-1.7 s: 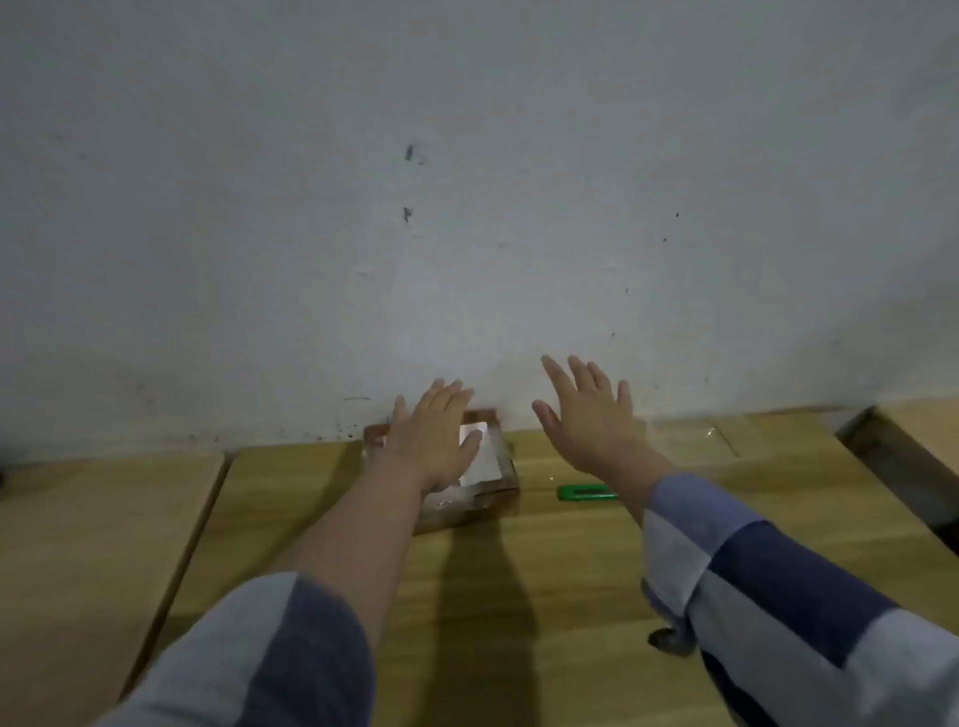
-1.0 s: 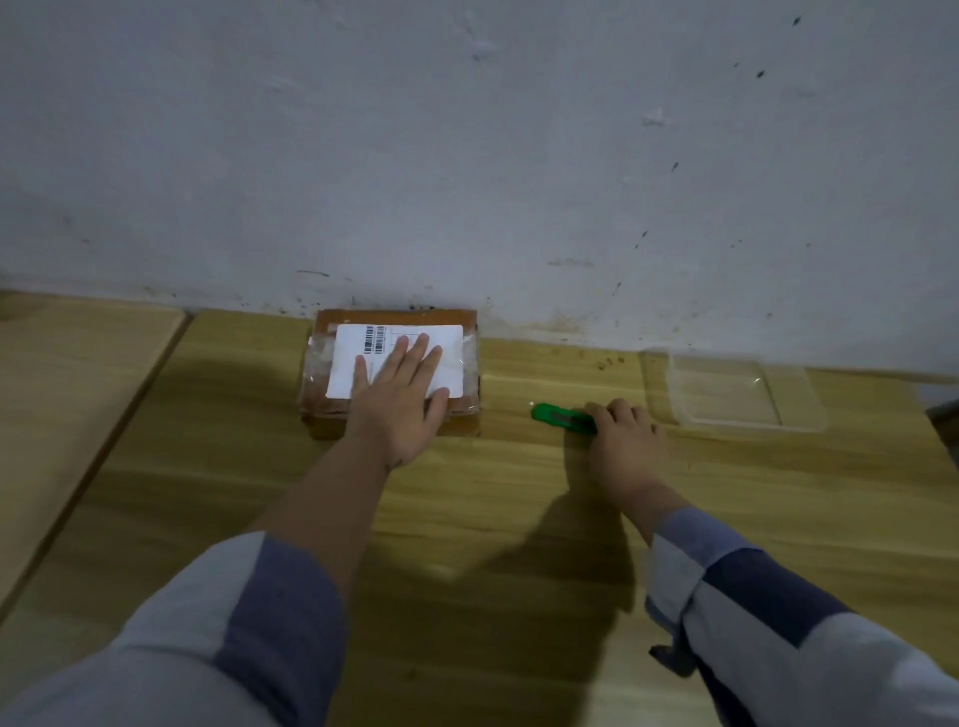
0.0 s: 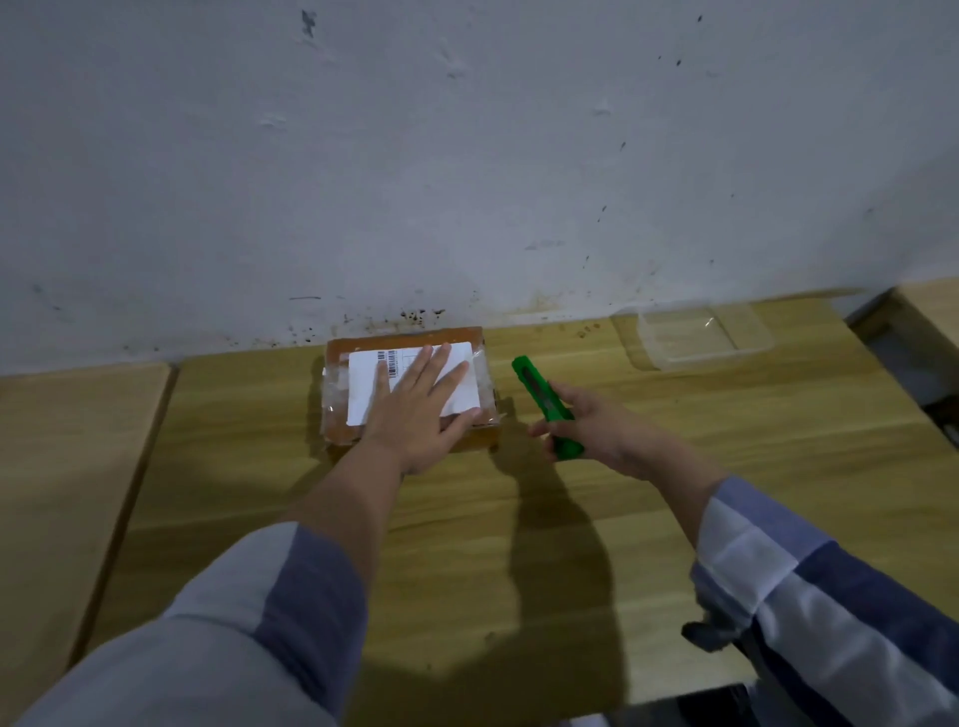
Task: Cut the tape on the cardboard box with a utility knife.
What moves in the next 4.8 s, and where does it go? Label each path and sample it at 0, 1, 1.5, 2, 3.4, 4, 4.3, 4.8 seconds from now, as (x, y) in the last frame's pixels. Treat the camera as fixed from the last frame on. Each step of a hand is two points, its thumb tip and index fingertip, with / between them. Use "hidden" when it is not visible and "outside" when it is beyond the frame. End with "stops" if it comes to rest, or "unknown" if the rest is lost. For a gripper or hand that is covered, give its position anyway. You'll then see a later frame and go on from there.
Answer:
brown cardboard box: (408, 388) (407, 387) (406, 386) (407, 386) (404, 391) (407, 393) (411, 388) (433, 399)
green utility knife: (547, 405) (518, 372) (505, 361) (495, 373) (491, 413) (527, 417) (513, 386) (535, 365)
left hand: (479, 405)/(464, 355) (486, 420)/(465, 354) (484, 420)/(464, 353) (486, 418)/(465, 352) (482, 417)/(461, 352) (491, 402)/(452, 347) (449, 382)/(446, 338) (470, 401)/(446, 349)
right hand: (547, 428)/(544, 382) (520, 377)/(521, 347) (519, 380)/(506, 330) (507, 395)/(501, 344) (520, 461)/(506, 393) (521, 420)/(536, 370) (479, 401)/(531, 364) (510, 365)/(549, 335)

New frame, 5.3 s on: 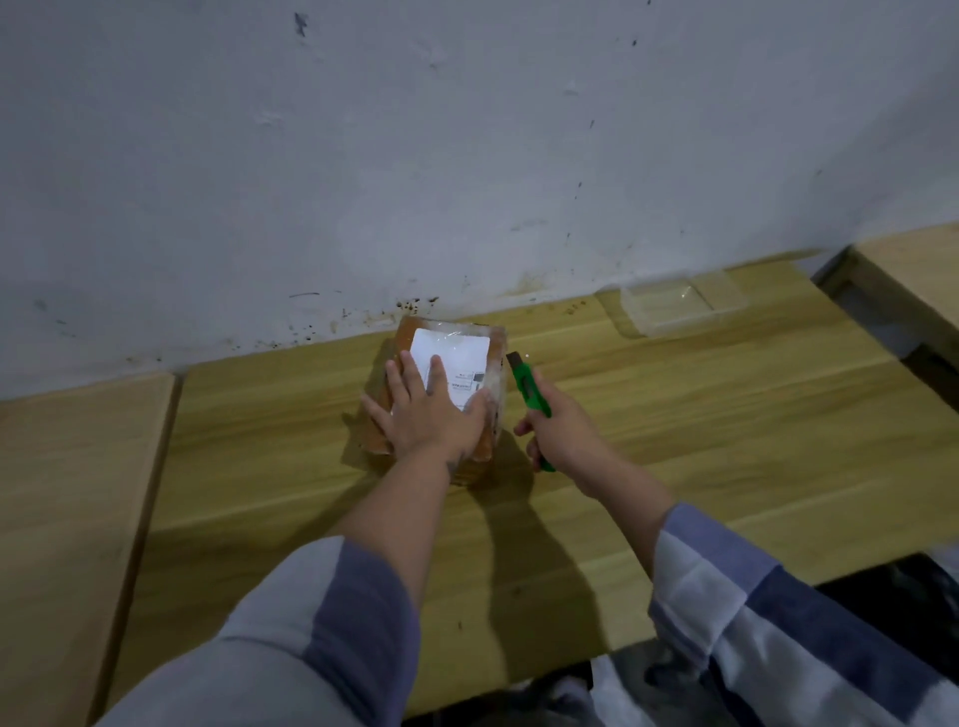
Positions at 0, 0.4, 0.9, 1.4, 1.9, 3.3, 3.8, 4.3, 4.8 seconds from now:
green utility knife: (535, 400) (537, 401) (530, 392) (516, 382) (512, 404) hidden (520, 412) (557, 438) (557, 447)
left hand: (485, 386)/(434, 352) (492, 404)/(451, 362) (493, 409)/(465, 367) (482, 422)/(464, 366) (480, 409)/(462, 364) (500, 415)/(480, 370) (496, 415)/(479, 370) (501, 411)/(481, 368) (458, 473)/(452, 387)
right hand: (534, 414)/(535, 364) (535, 414)/(535, 366) (533, 406)/(529, 358) (527, 416)/(513, 384) (522, 429)/(516, 391) (532, 442)/(513, 378) (558, 469)/(535, 403) (549, 445)/(563, 388) (550, 437)/(540, 442)

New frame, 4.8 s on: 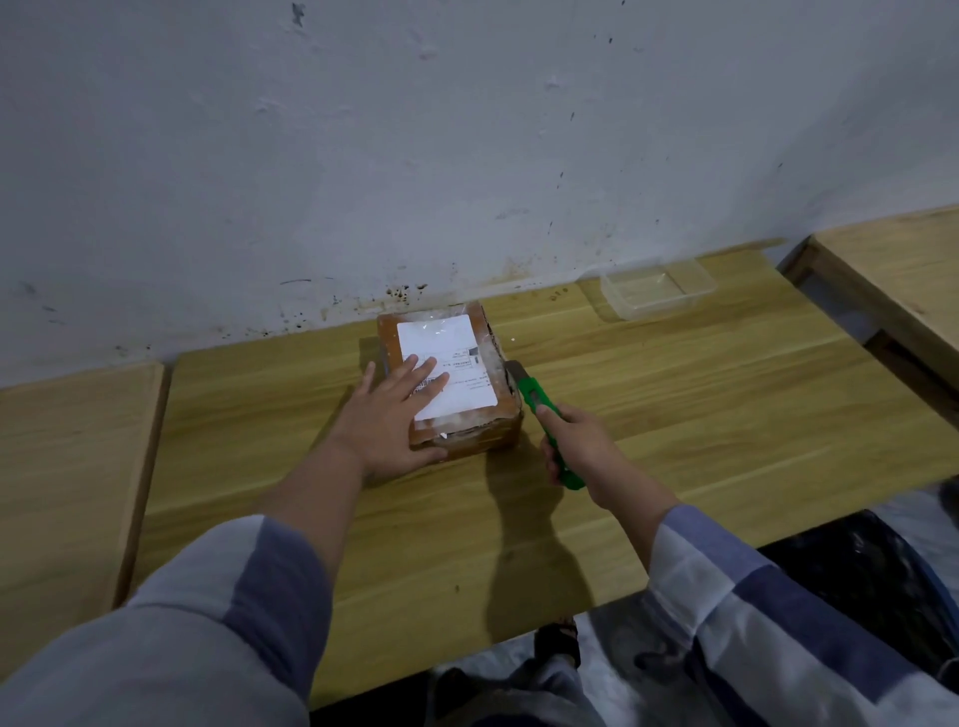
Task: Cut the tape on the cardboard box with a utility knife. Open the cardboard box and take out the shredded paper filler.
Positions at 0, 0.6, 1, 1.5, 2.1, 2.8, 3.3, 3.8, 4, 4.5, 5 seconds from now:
brown cardboard box: (447, 376) (468, 336) (466, 340) (463, 343) (463, 344) (471, 340) (474, 336) (476, 337) (477, 340) (475, 355) (444, 394)
green utility knife: (547, 418) (574, 403) (559, 403) (537, 421) (547, 438) (588, 371) (565, 339) (556, 335) stops
left hand: (453, 446)/(445, 365) (512, 390)/(473, 333) (500, 412)/(481, 334) (496, 420)/(479, 341) (494, 416)/(478, 340) (511, 387)/(478, 332) (513, 349)/(473, 320) (515, 351)/(475, 332) (522, 350)/(480, 327) (516, 369)/(482, 339) (469, 418)/(452, 383)
right hand: (540, 408)/(530, 414) (571, 388)/(575, 366) (554, 396)/(561, 372) (533, 416)/(538, 390) (545, 428)/(550, 416) (584, 361)/(581, 358) (565, 324)/(570, 321) (539, 305)/(535, 300) (494, 292)/(483, 284) (479, 291)/(468, 289) (513, 365)/(514, 354)

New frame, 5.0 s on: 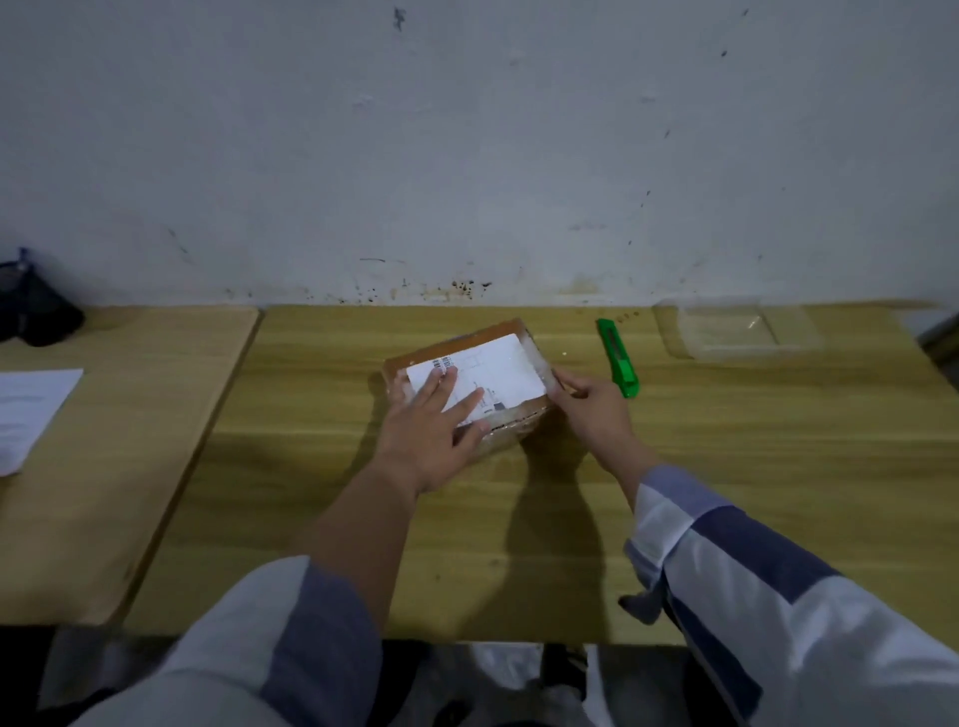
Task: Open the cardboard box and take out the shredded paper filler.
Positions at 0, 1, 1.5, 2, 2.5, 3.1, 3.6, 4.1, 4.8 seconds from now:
brown cardboard box: (472, 391) (446, 424) (440, 431) (442, 437) (449, 396) stops
bunch of white shredded paper: hidden hidden (461, 425) (461, 425) (461, 425) (461, 425) (461, 421) (464, 426) (570, 383)
left hand: (486, 420)/(483, 383) (416, 475)/(363, 395) (420, 472)/(351, 394) (379, 391)/(358, 356) (389, 314)/(358, 247) (410, 346)/(396, 303) (422, 459)/(439, 367) (423, 435)/(446, 378) (536, 387)/(569, 341)
right hand: (546, 379)/(553, 369) (447, 462)/(445, 445) (443, 420)/(442, 423) (518, 404)/(529, 366) (509, 292)/(514, 242) (505, 326)/(508, 283) (474, 450)/(456, 365) (483, 420)/(458, 372) (588, 396)/(580, 342)

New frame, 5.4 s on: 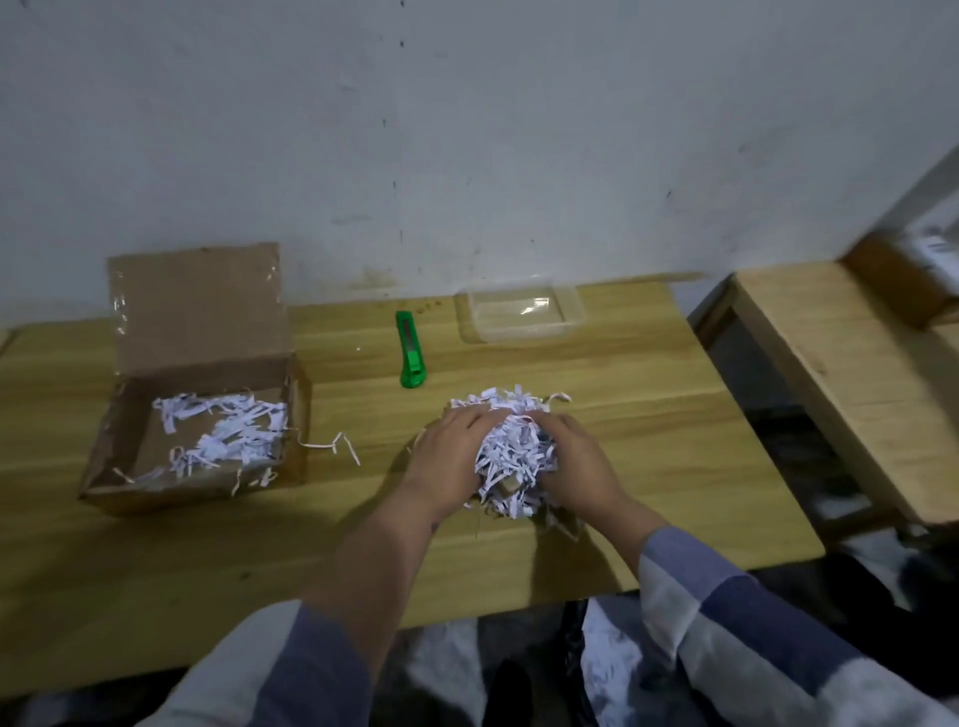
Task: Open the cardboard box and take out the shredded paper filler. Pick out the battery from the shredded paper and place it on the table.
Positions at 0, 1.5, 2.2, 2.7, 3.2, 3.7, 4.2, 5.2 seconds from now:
mint green battery pair: hidden (495, 436) (536, 400) (497, 387) (504, 388) (592, 337) (602, 349) (613, 352)
left hand: (468, 467)/(503, 403) (509, 452)/(485, 400) (550, 416)/(523, 374) (529, 404)/(501, 380) (537, 406)/(516, 376) (518, 427)/(516, 405) (515, 433)/(518, 413) (458, 458)/(466, 412)
right hand: (544, 480)/(523, 414) (512, 431)/(524, 414) (533, 399)/(535, 389) (560, 424)/(553, 433) (520, 359)/(520, 322) (599, 310)/(598, 325) (594, 353)/(617, 341) (474, 480)/(472, 465)

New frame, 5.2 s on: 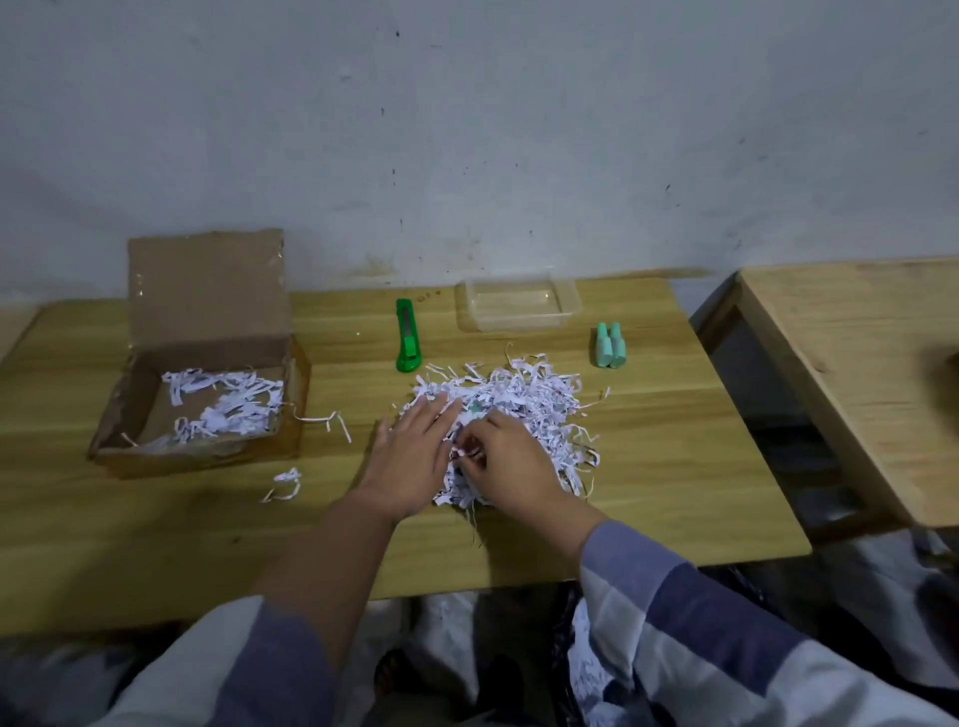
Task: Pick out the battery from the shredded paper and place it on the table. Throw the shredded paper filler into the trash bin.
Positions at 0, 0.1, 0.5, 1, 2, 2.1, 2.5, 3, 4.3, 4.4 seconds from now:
bunch of white shredded paper: (502, 427) (502, 427) (495, 433) (495, 439) (495, 439) (495, 439) (495, 439) (494, 446) (519, 444) (537, 441)
mint green battery pair with red and silver piece: (475, 408) (475, 408) (473, 421) (511, 391) (616, 343) (628, 347) (643, 362) (649, 374) stops
left hand: (447, 437)/(458, 393) (441, 440)/(445, 390) (448, 453)/(431, 394) (465, 441)/(450, 380) (557, 429)/(537, 372) (552, 437)/(535, 381) (547, 436)/(534, 384) (482, 396)/(456, 357) (510, 450)/(514, 407) (535, 460)/(530, 404)
right hand: (460, 457)/(460, 443) (466, 462)/(469, 436) (459, 445)/(487, 413) (485, 414)/(512, 381) (594, 344)/(629, 341) (609, 352)/(642, 348) (637, 367)/(665, 361) (516, 372)/(510, 353) (557, 460)/(540, 402) (563, 460)/(561, 409)

